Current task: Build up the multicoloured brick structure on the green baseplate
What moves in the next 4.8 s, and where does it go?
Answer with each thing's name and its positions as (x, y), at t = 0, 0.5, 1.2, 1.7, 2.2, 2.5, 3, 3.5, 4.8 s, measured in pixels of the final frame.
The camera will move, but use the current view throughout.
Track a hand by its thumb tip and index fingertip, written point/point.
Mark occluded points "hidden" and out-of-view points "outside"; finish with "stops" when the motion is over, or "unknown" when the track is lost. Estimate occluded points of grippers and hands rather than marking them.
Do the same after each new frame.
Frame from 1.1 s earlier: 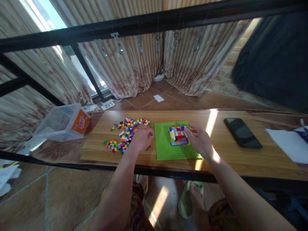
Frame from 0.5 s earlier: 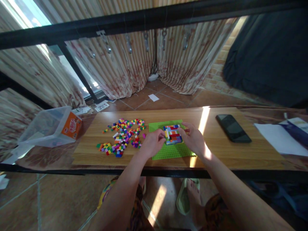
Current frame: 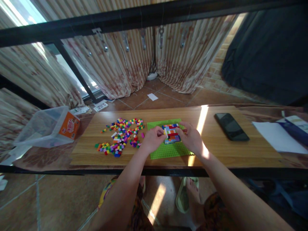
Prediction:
small magenta brick: (143, 135) (143, 135) (143, 135) (142, 135) (152, 136) (159, 137) (166, 133) (170, 135) (169, 136)
left hand: (166, 136)/(164, 135) (168, 135)/(164, 134) (147, 132)/(149, 130) (141, 138)/(144, 138) (160, 141)/(162, 141) (162, 141)/(163, 140) (166, 137)/(168, 134) (172, 138)/(173, 131) (167, 140)/(166, 133)
right hand: (177, 128)/(178, 124) (175, 133)/(176, 125) (175, 133)/(175, 126) (174, 133)/(174, 126) (174, 133)/(173, 125) (174, 133)/(173, 125) (174, 133)/(168, 129) (172, 134)/(168, 131) (172, 135)/(169, 135)

